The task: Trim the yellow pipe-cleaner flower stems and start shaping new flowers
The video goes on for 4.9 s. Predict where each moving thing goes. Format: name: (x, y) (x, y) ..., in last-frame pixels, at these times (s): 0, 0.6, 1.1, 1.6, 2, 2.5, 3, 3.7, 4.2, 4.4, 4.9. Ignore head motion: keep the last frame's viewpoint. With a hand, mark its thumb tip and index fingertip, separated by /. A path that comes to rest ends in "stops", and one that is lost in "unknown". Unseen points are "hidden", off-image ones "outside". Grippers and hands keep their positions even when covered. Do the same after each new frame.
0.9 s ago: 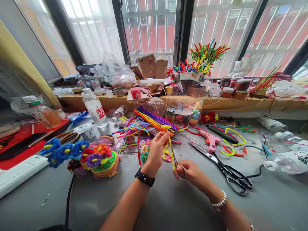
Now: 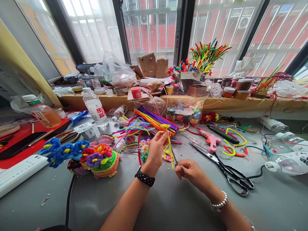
yellow pipe-cleaner flower: (170, 144) (172, 146) (174, 147) (172, 145) (171, 143) (175, 148) stops
left hand: (169, 133)/(168, 135) (170, 135)/(171, 137) (174, 136)/(174, 140) (172, 135)/(171, 138) (170, 133)/(169, 136) (176, 137)/(174, 141) (176, 137)/(174, 141) (174, 135)/(172, 139) stops
right hand: (174, 165)/(181, 180) (179, 170)/(176, 182) (181, 165)/(177, 180) (176, 164)/(179, 178) (175, 163)/(182, 177) (181, 168)/(174, 179) (178, 164)/(177, 178) (173, 162)/(178, 176) (175, 163)/(177, 177) (174, 163)/(178, 178) (174, 162)/(181, 176)

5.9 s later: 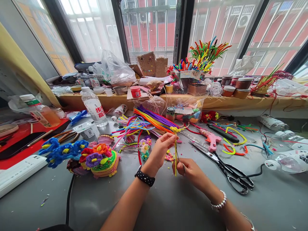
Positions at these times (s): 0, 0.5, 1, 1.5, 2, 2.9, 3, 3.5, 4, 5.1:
yellow pipe-cleaner flower: (176, 148) (173, 145) (172, 143) (174, 138) (177, 135) (169, 133) stops
small metal scissors: (179, 162) (179, 161) (183, 154) (186, 153) (186, 153) (176, 166) stops
left hand: (176, 137)/(176, 140) (173, 135)/(173, 138) (170, 133)/(172, 135) (171, 133)/(174, 135) (182, 142)/(182, 141) (169, 132)/(170, 131) stops
right hand: (177, 162)/(177, 176) (173, 161)/(181, 176) (177, 155)/(180, 169) (177, 156)/(180, 163) (178, 154)/(179, 162) (177, 171)/(169, 183) (176, 171)/(169, 183) (176, 170)/(173, 185) stops

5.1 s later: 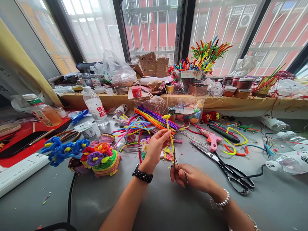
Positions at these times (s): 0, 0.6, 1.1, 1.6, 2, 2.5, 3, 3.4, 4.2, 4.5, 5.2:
left hand: (171, 133)/(171, 132) (172, 133)/(173, 132) (169, 131)/(168, 130) (167, 131)/(166, 130) (166, 131)/(165, 129) (169, 131)/(170, 131) (173, 134)/(173, 133) (172, 133)/(172, 132) (169, 132)/(171, 132) (172, 134)/(174, 135) (173, 135)/(175, 135)
right hand: (178, 170)/(174, 184) (177, 170)/(174, 183) (177, 165)/(177, 183) (176, 165)/(180, 182) (174, 165)/(183, 181) (178, 165)/(172, 181) (177, 166)/(174, 182) (177, 164)/(176, 184) (180, 160)/(178, 179) (177, 166)/(177, 181) (179, 164)/(180, 181)

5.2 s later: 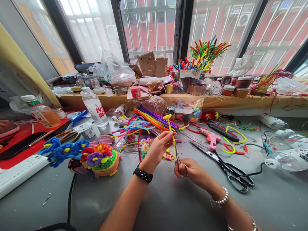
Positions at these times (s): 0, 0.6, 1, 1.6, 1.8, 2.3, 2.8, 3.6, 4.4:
small metal scissors: (179, 162) (179, 163) (179, 162) (179, 161) (179, 161) (179, 161) (180, 160) (180, 161) (189, 149)
right hand: (178, 163)/(179, 180) (176, 164)/(183, 180) (182, 165)/(177, 180) (180, 163)/(178, 180) (181, 163)/(179, 180) (180, 162)/(178, 180) (180, 162)/(180, 179) (177, 160)/(184, 178) (185, 148)/(179, 161)

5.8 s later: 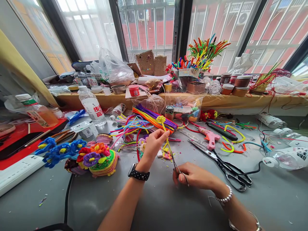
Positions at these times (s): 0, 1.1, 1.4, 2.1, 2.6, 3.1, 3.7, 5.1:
right hand: (177, 177)/(178, 188) (177, 177)/(181, 189) (177, 178)/(181, 188) (172, 175)/(184, 186) (175, 169)/(180, 187) (179, 176)/(178, 189) (175, 173)/(176, 188) (173, 173)/(179, 189)

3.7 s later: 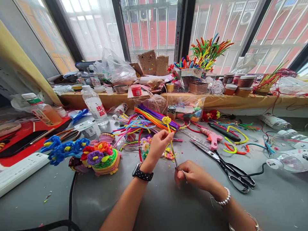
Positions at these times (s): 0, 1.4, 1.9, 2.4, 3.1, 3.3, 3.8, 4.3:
left hand: (174, 134)/(170, 141) (171, 132)/(168, 139) (169, 130)/(167, 137) (175, 133)/(172, 140) stops
right hand: (178, 173)/(178, 188) (175, 173)/(181, 189) (177, 168)/(185, 186) (181, 172)/(182, 187) (177, 168)/(186, 185) (176, 168)/(186, 185) (175, 168)/(188, 183) (180, 169)/(182, 185)

